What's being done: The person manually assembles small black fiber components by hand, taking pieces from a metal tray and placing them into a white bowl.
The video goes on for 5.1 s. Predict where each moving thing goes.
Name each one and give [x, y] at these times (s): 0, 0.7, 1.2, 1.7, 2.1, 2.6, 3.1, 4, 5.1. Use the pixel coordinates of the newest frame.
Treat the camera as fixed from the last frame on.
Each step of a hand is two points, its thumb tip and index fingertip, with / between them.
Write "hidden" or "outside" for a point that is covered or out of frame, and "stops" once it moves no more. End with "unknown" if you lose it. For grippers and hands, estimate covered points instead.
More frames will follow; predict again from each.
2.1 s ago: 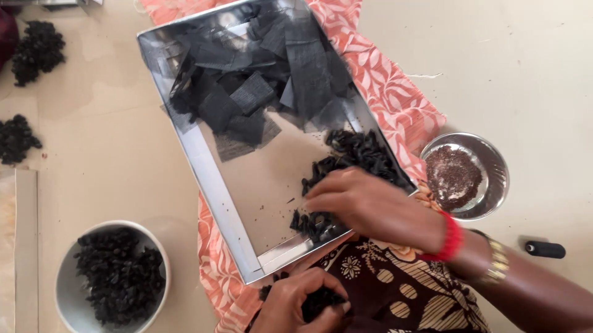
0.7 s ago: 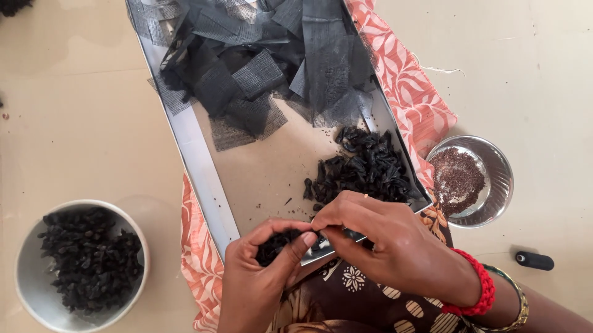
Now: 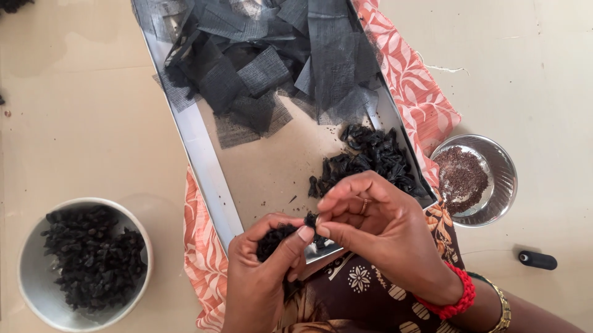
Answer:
strand of tied black fabric buds: [275, 240] [272, 243] [266, 241] [264, 245] [288, 247] [278, 242] [298, 246] [273, 240] [297, 253]
left hand: [306, 233]/[307, 230] [304, 235]/[305, 227] [294, 239]/[293, 238] [293, 239]/[294, 235] [310, 252]/[313, 241] [303, 238]/[304, 232] [318, 246]/[321, 240] [301, 228]/[299, 231] [319, 253]/[322, 245]
right hand: [330, 228]/[334, 197] [321, 235]/[319, 224] [319, 251]/[301, 203] [341, 227]/[331, 240] [337, 251]/[313, 242] [357, 206]/[345, 201] [337, 240]/[318, 230] [330, 241]/[290, 203] [362, 282]/[325, 221]

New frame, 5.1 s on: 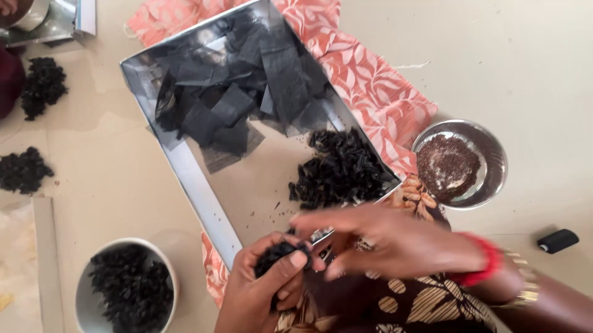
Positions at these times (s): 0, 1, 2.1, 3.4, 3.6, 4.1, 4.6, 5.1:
strand of tied black fabric buds: [277, 258] [255, 251] [254, 260] [244, 273] [255, 271] [265, 273] [257, 278] [246, 271]
left hand: [296, 255]/[300, 248] [274, 246]/[283, 241] [279, 253]/[275, 247] [277, 267]/[274, 264] [276, 271]/[287, 251] [264, 261]/[296, 248] [227, 255]/[286, 233] [213, 244]/[274, 230]
right hand: [330, 275]/[291, 226] [332, 242]/[286, 247] [355, 275]/[335, 273] [453, 233]/[443, 224] [437, 204]/[403, 194] [312, 279]/[276, 248] [322, 227]/[314, 227] [310, 234]/[299, 237]

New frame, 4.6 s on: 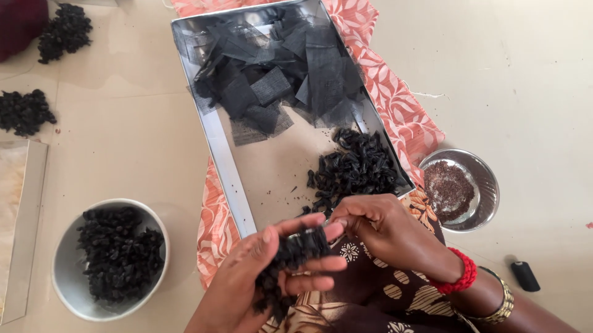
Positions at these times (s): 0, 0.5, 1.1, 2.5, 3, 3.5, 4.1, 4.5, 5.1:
strand of tied black fabric buds: [288, 254] [275, 247] [306, 265] [294, 258] [281, 235] [284, 229] [280, 232] [277, 227] [271, 229]
left hand: [267, 225]/[316, 219] [251, 215]/[304, 215] [288, 255]/[319, 240] [318, 258]/[320, 260] [302, 222]/[306, 215] [306, 219]/[309, 216] [300, 229]/[297, 228] [295, 226]/[294, 225] [295, 225]/[295, 225]
right hand: [344, 222]/[336, 220] [334, 226]/[322, 227] [352, 217]/[334, 216] [313, 228]/[305, 216] [319, 208]/[315, 205] [325, 233]/[314, 209] [321, 223]/[316, 225] [309, 251]/[281, 213] [330, 221]/[327, 240]

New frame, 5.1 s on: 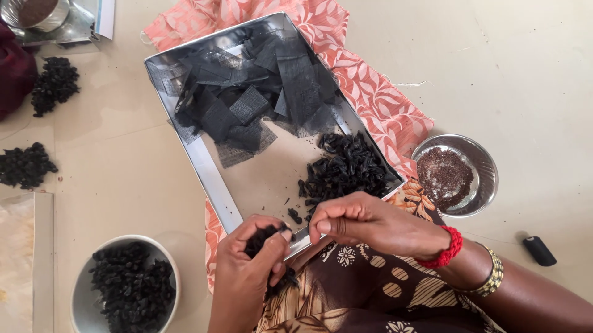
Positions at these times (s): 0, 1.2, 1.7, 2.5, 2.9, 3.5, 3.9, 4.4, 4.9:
strand of tied black fabric buds: [263, 243] [262, 239] [284, 257] [279, 252] [280, 252] [289, 256] [285, 259] [279, 253] [281, 261]
left hand: [286, 235]/[287, 235] [281, 227]/[285, 228] [291, 237]/[296, 235] [272, 226]/[279, 219] [272, 233]/[281, 227] [293, 236]/[301, 237] [291, 252]/[295, 245] [295, 244]/[292, 239] [287, 241]/[290, 235]
right hand: [319, 227]/[319, 247] [332, 238]/[318, 245] [336, 199]/[319, 194] [326, 231]/[284, 205] [370, 215]/[334, 207] [404, 190]/[382, 171] [332, 245]/[323, 252] [369, 262]/[365, 263] [322, 251]/[277, 229]

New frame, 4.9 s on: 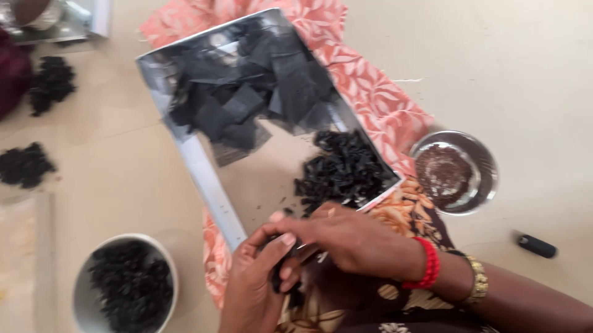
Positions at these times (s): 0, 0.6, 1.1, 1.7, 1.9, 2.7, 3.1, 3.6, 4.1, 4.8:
strand of tied black fabric buds: [281, 259] [264, 256] [279, 256] [269, 251] [258, 247] [286, 259] [284, 257] [250, 272] [217, 280] [187, 292]
left hand: [286, 239]/[290, 232] [261, 240]/[269, 235] [285, 246]/[288, 235] [278, 243]/[279, 233] [268, 242]/[271, 231] [290, 234]/[293, 224] [279, 232]/[287, 225] [257, 277]/[259, 266] [238, 268]/[231, 261] [205, 291]/[199, 280]
right hand: [321, 248]/[274, 227] [448, 178]/[429, 177] [327, 256]/[285, 215] [313, 250]/[279, 200] [304, 256]/[274, 222] [316, 252]/[277, 216] [328, 248]/[286, 249] [439, 185]/[439, 181] [434, 202]/[428, 190] [482, 177]/[466, 189]

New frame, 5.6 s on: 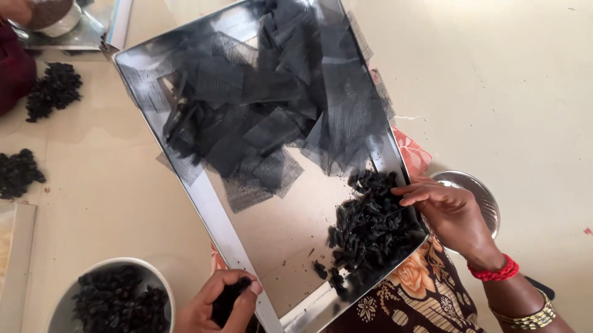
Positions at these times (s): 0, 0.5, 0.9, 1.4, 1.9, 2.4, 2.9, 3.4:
strand of tied black fabric buds: [231, 298] [222, 283] [219, 311] [310, 324] [314, 321] [330, 310] [321, 297] [321, 299]
rectangular metal tray: [273, 153] [286, 161] [281, 168] stops
pile of loose black fabric buds: [371, 228] [371, 228] [371, 228] [371, 228] [371, 228] [354, 239] [336, 237] [338, 252]
left hand: [252, 288]/[250, 286] [246, 275]/[243, 275] [247, 312]/[246, 303] [334, 310]/[343, 306] [345, 320]/[347, 320] [343, 310]/[341, 301] [338, 294]/[336, 289] [336, 300]/[338, 295]
right hand: [414, 203]/[401, 204] [417, 211]/[404, 209] [501, 224]/[482, 222] [415, 275]/[386, 240] [439, 331]/[400, 316] [366, 188]/[356, 171] [349, 221]/[340, 205] [333, 205]/[322, 190]

